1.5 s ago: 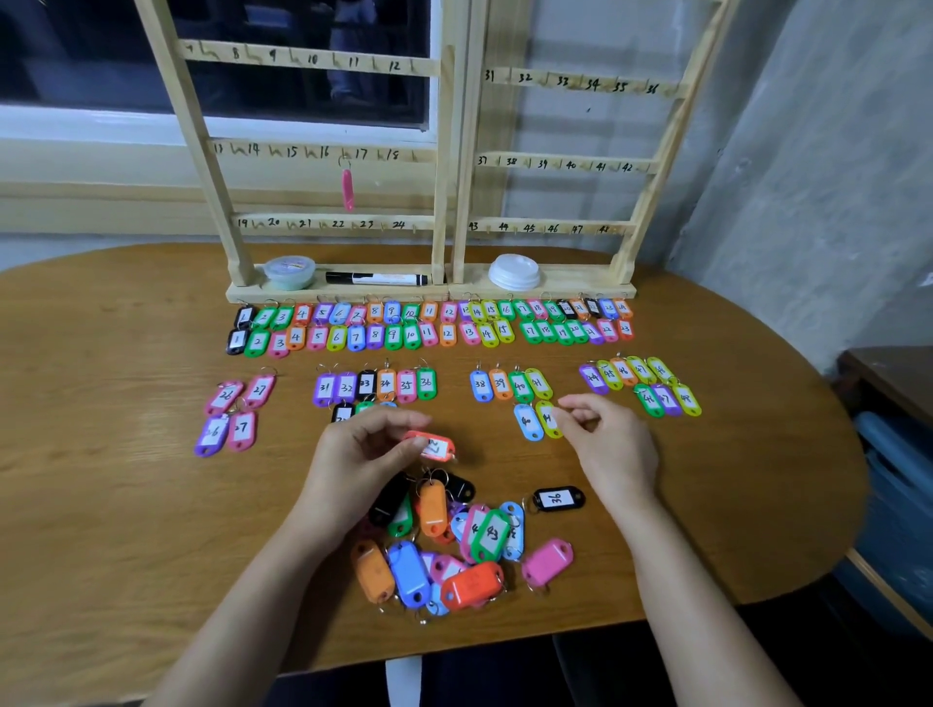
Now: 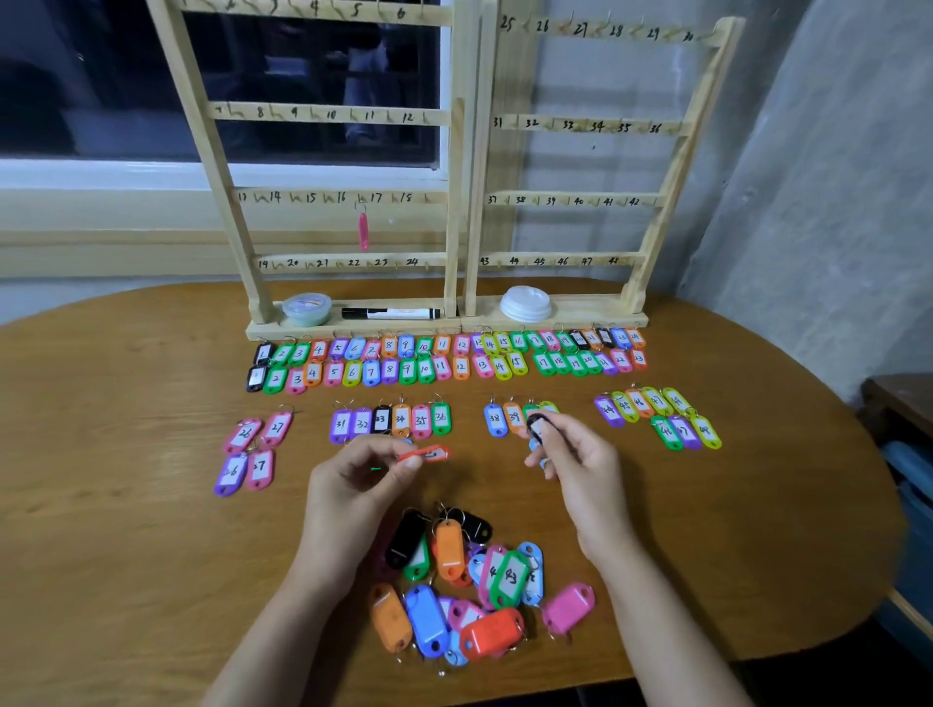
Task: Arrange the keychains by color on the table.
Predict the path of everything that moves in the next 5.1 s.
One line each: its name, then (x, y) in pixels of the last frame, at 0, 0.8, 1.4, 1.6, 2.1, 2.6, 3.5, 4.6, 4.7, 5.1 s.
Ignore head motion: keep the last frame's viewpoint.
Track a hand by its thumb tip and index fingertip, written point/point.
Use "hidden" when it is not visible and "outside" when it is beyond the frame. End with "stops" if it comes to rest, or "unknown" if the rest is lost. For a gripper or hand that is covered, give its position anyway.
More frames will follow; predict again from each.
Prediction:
black key tag numbered 36: (538, 429) (527, 436) (485, 439) (450, 448) (442, 456) stops
red key tag numbered 37: (424, 455) (411, 438) (379, 427) (374, 427) (388, 429) (447, 463) (470, 482) (453, 422) stops
black key tag numbered 39: (407, 538) (407, 538) (407, 538) (407, 538) (407, 538) (407, 538) (395, 494) (382, 461) stops
left hand: (418, 461)/(417, 458) (411, 459)/(407, 447) (383, 438)/(375, 442) (380, 437)/(374, 441) (394, 447)/(389, 440) (390, 500)/(389, 482) (396, 504)/(399, 492) (384, 470)/(387, 453) stops
right hand: (542, 428)/(526, 418) (530, 441)/(531, 428) (487, 438)/(487, 429) (446, 442)/(453, 426) (437, 429)/(430, 424) (455, 451)/(456, 435) (479, 485)/(478, 459) (469, 428)/(469, 418) (462, 445)/(468, 433) (449, 445)/(457, 422)

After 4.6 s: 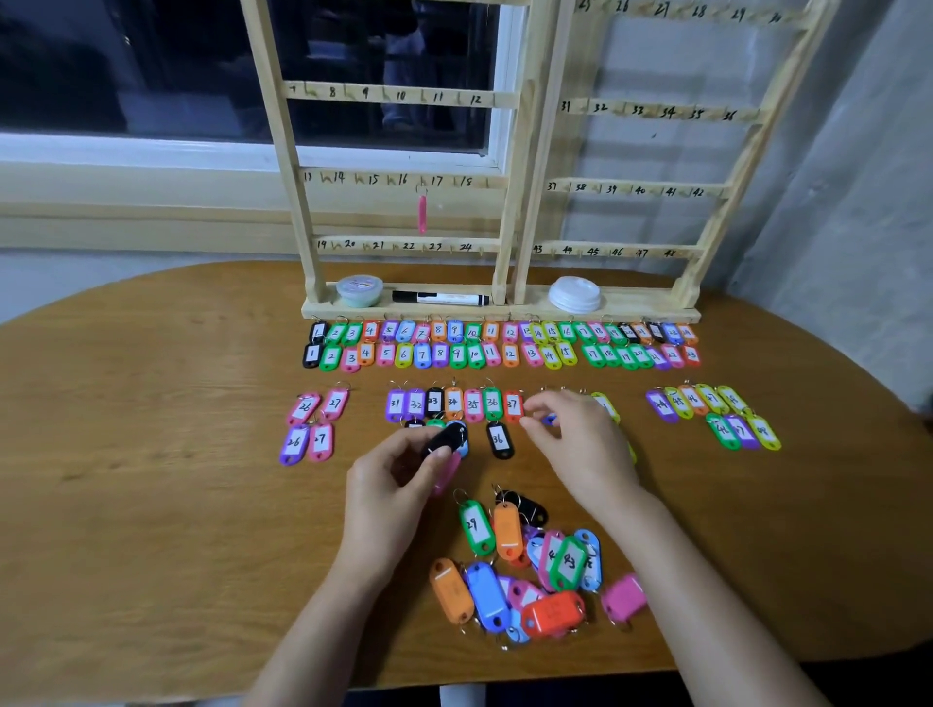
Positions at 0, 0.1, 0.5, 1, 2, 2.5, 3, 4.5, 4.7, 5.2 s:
black key tag numbered 39: (445, 440) (446, 440) (443, 440) (454, 443) (522, 442) (543, 447) (618, 423) (577, 440) stops
pink key tag numbered 25: (445, 472) (445, 472) (443, 473) (450, 482) (450, 485) (447, 489) (466, 469) (465, 453) (463, 456) (531, 432)
left hand: (445, 450)/(451, 433) (445, 450)/(451, 433) (442, 450)/(450, 436) (454, 459)/(452, 438) (459, 465)/(459, 444) (453, 464)/(453, 443) (460, 464)/(459, 454) (458, 462)/(450, 455) (464, 477)/(445, 444) (469, 472)/(460, 445)
right hand: (525, 415)/(524, 404) (518, 430)/(522, 420) (509, 430)/(511, 408) (554, 444)/(536, 440) (537, 441)/(533, 429) (550, 445)/(548, 427) (619, 414)/(617, 398) (484, 440)/(471, 427) (475, 453)/(468, 429) (532, 439)/(537, 430)

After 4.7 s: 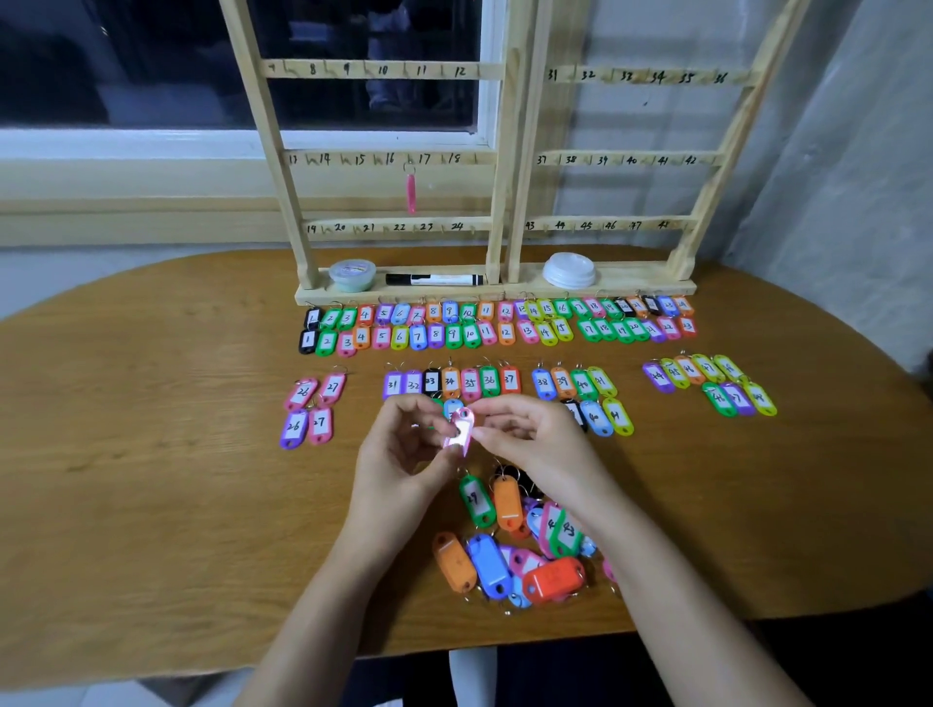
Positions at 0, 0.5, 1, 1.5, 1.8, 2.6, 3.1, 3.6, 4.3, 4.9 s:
pink key tag numbered 25: (461, 431) (527, 406) (557, 416) (555, 415) (550, 411) (547, 379) (556, 335) (590, 326) (570, 338) (426, 363)
green key tag numbered 29: (477, 500) (477, 500) (479, 502) (483, 494) (467, 468) (437, 415) (462, 344) (489, 360) (427, 358) (295, 383)
left hand: (463, 452)/(443, 420) (468, 447)/(458, 421) (491, 503)/(505, 466) (490, 492)/(494, 467) (469, 463)/(483, 451) (436, 426)/(436, 408) (468, 356)/(458, 353) (488, 368)/(485, 332) (420, 353)/(421, 345) (284, 370)/(287, 360)
right hand: (472, 428)/(465, 405) (528, 413)/(534, 404) (555, 423)/(555, 404) (556, 424)/(558, 406) (553, 421)/(553, 406) (551, 389)/(549, 386) (550, 348)/(557, 330) (592, 335)/(601, 310) (571, 345)/(577, 326) (433, 363)/(431, 359)

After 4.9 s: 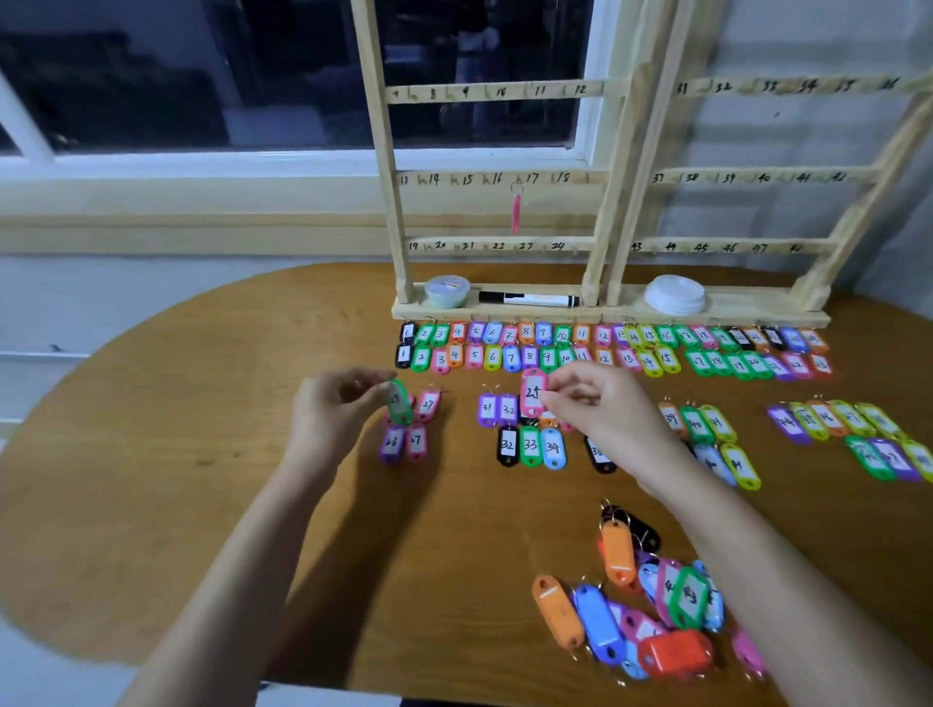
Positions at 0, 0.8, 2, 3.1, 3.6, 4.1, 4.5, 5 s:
pink key tag numbered 25: (534, 392) (536, 423) (434, 450) (387, 404) stops
green key tag numbered 29: (398, 401) (449, 410) stops
orange key tag numbered 25: (558, 612) (558, 612) (558, 612) (558, 612) (558, 612) (542, 571) (506, 512) (522, 506)
orange key tag numbered 38: (618, 552) (618, 552) (618, 552) (618, 552) (618, 552) (620, 546) (620, 531) (632, 497)
left hand: (388, 387)/(393, 378) (437, 411)/(439, 406) (417, 457)/(420, 454) (387, 445)/(396, 439) (539, 565)/(542, 527) (549, 590)/(560, 557) (514, 526)/(521, 511) (516, 490)/(532, 493)
right hand: (540, 393)/(538, 388) (540, 425)/(541, 423) (468, 460)/(456, 455) (490, 483)/(475, 474) (648, 502)/(631, 489) (604, 555)/(606, 519) (603, 534)/(600, 497) (637, 510)/(636, 465)

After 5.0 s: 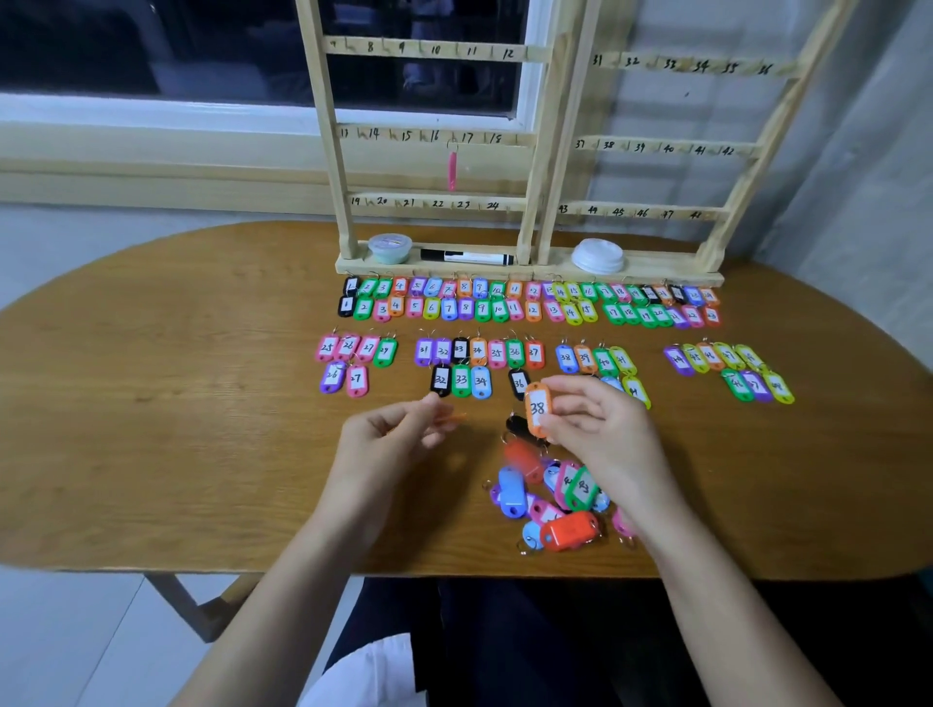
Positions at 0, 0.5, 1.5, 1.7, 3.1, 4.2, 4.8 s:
orange key tag numbered 25: (445, 420) (455, 403) (446, 380) (461, 368) (465, 383) (460, 389) (372, 366)
orange key tag numbered 38: (538, 410) (543, 405) (541, 390) (569, 359) hidden hidden hidden
black key tag numbered 28: (523, 429) (523, 429) (523, 429) (523, 429) (526, 425) (530, 390) (476, 361)
left hand: (438, 403)/(453, 407) (451, 416)/(447, 375) (449, 380)/(446, 373) (460, 366)/(459, 360) (463, 384)/(462, 373) (460, 399)/(457, 373) (372, 377)/(364, 364)
right hand: (540, 418)/(540, 381) (542, 413)/(542, 378) (539, 377)/(540, 391) (572, 351)/(570, 361) (521, 417)/(518, 395) (539, 401)/(534, 385) (482, 367)/(483, 360)

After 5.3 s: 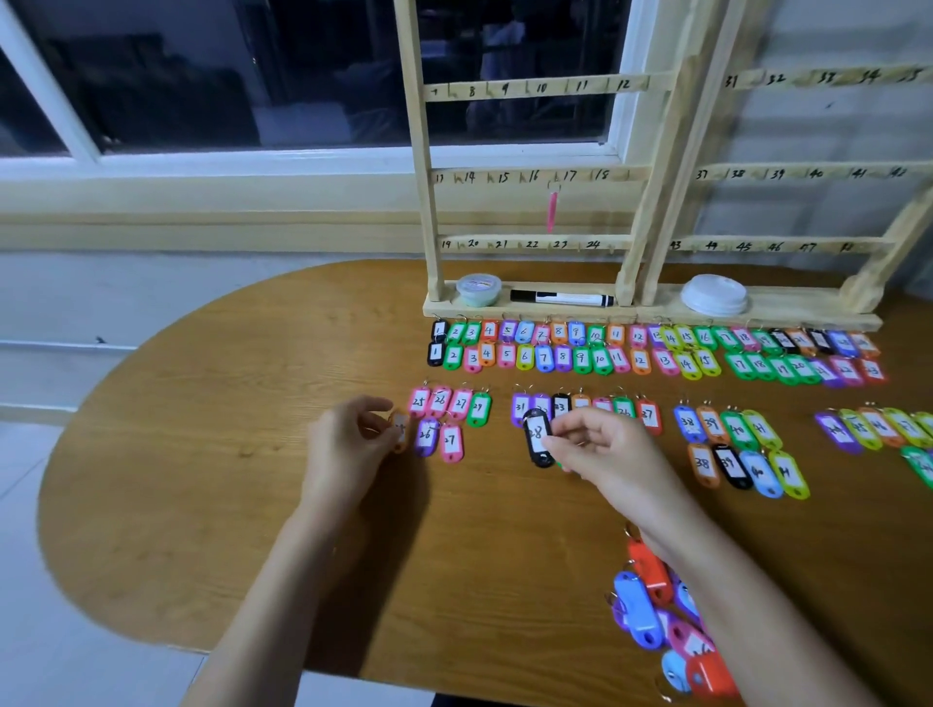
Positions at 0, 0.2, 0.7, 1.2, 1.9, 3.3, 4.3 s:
black key tag numbered 28: (538, 437) (540, 438) (623, 437) (705, 473) (703, 474) (498, 439) (465, 446)
red key tag: (650, 571) (650, 571) (650, 571) (650, 571) (655, 569) (404, 454) (398, 460)
blue key tag: (639, 609) (639, 609) (639, 609) (643, 612) (621, 551) (594, 563) (594, 563)
left hand: (399, 425)/(393, 405) (412, 427)/(399, 410) (537, 465)/(541, 453) (639, 561)/(669, 537) (663, 570)/(684, 534) (405, 456)/(398, 426) (396, 459)/(395, 433)
right hand: (541, 438)/(542, 432) (543, 439)/(545, 431) (626, 441)/(632, 438) (711, 478)/(716, 471) (712, 477)/(712, 468) (501, 439)/(505, 436) (458, 464)/(460, 436)

